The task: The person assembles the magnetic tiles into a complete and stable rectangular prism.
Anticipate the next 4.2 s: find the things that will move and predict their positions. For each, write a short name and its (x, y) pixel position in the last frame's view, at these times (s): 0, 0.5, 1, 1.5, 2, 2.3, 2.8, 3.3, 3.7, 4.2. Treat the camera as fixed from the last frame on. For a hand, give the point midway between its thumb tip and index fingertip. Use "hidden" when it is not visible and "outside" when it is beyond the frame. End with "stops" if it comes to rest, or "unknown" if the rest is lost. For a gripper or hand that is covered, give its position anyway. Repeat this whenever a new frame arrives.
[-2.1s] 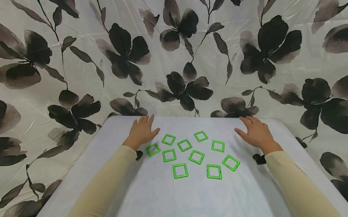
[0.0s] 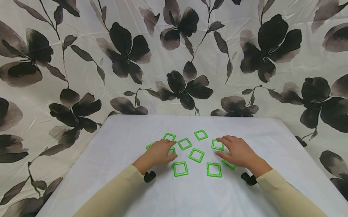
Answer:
green square magnetic tile: (181, 169) (181, 169) (181, 169) (181, 169) (181, 169) (182, 170) (184, 171) (186, 171) stops
green square magnetic tile: (214, 170) (214, 170) (214, 170) (214, 170) (214, 170) (212, 171) (209, 171) (206, 171) (205, 171) (203, 171)
left hand: (172, 148) (177, 159) (180, 164) (179, 168) (180, 169) (181, 169) (183, 171) (185, 171) stops
right hand: (210, 145) (206, 153) (205, 162) (204, 168) (203, 169) (202, 170) (198, 170) (196, 171) stops

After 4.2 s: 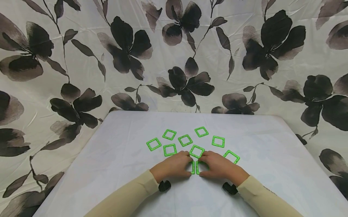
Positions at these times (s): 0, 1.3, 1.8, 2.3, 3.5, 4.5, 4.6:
green square magnetic tile: (170, 150) (170, 150) (170, 150) (171, 149) (175, 153) (178, 159) (178, 160)
left hand: (186, 167) (183, 162) (173, 151) (169, 149) (171, 153) (175, 159) (175, 159)

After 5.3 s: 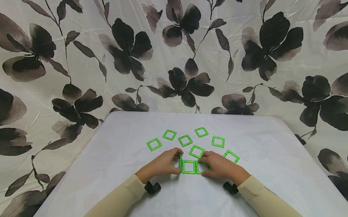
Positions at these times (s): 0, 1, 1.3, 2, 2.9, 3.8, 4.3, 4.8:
green square magnetic tile: (231, 158) (231, 158) (231, 158) (231, 158) (230, 158) (230, 158) (228, 155) (221, 154)
right hand: (194, 167) (194, 167) (201, 161) (214, 157) (219, 159) (220, 158) (218, 153) (214, 153)

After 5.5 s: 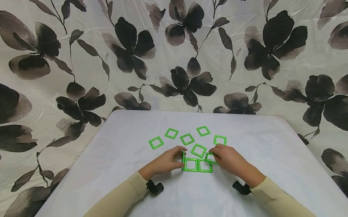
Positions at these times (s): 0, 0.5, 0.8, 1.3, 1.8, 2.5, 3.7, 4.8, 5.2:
green square magnetic tile: (213, 158) (206, 162) (202, 164) (197, 168) (193, 169) (191, 168) stops
right hand: (206, 154) (199, 157) (196, 160) (191, 164) (188, 165) (185, 164) (186, 162) (191, 154) (190, 153)

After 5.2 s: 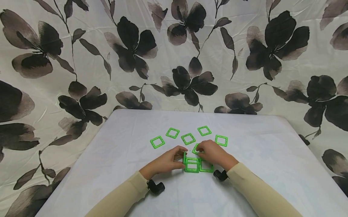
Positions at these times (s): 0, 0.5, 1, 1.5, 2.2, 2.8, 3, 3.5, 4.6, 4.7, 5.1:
green square magnetic tile: (200, 149) (199, 150) (200, 149) (203, 149) (208, 147) (210, 147) (211, 150) (212, 158) (208, 167) stops
right hand: (191, 152) (190, 153) (191, 152) (195, 151) (202, 148) (204, 147) (205, 148) (205, 154) (201, 163) stops

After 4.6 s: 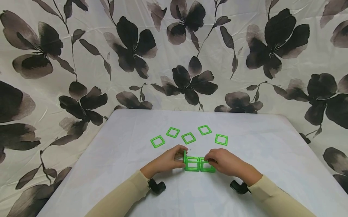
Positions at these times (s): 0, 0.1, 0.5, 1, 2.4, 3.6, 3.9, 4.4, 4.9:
green square magnetic tile: (192, 163) (192, 163) (192, 163) (192, 163) (194, 160) (199, 155) stops
green square magnetic tile: (207, 164) (207, 164) (207, 164) (207, 164) (207, 165) (199, 168) stops
green square magnetic tile: (185, 159) (185, 159) (185, 159) (185, 159) (187, 153) (198, 145) stops
green square magnetic tile: (192, 166) (192, 166) (192, 166) (192, 166) (191, 161) (192, 152) stops
green square magnetic tile: (208, 166) (208, 166) (207, 167) (207, 167) (205, 167) (193, 165) stops
left hand: (183, 156) (183, 156) (183, 156) (183, 156) (183, 149) (189, 141) stops
right hand: (201, 162) (201, 162) (201, 161) (194, 164) (199, 161) (189, 158) (188, 157) (189, 155) (202, 147)

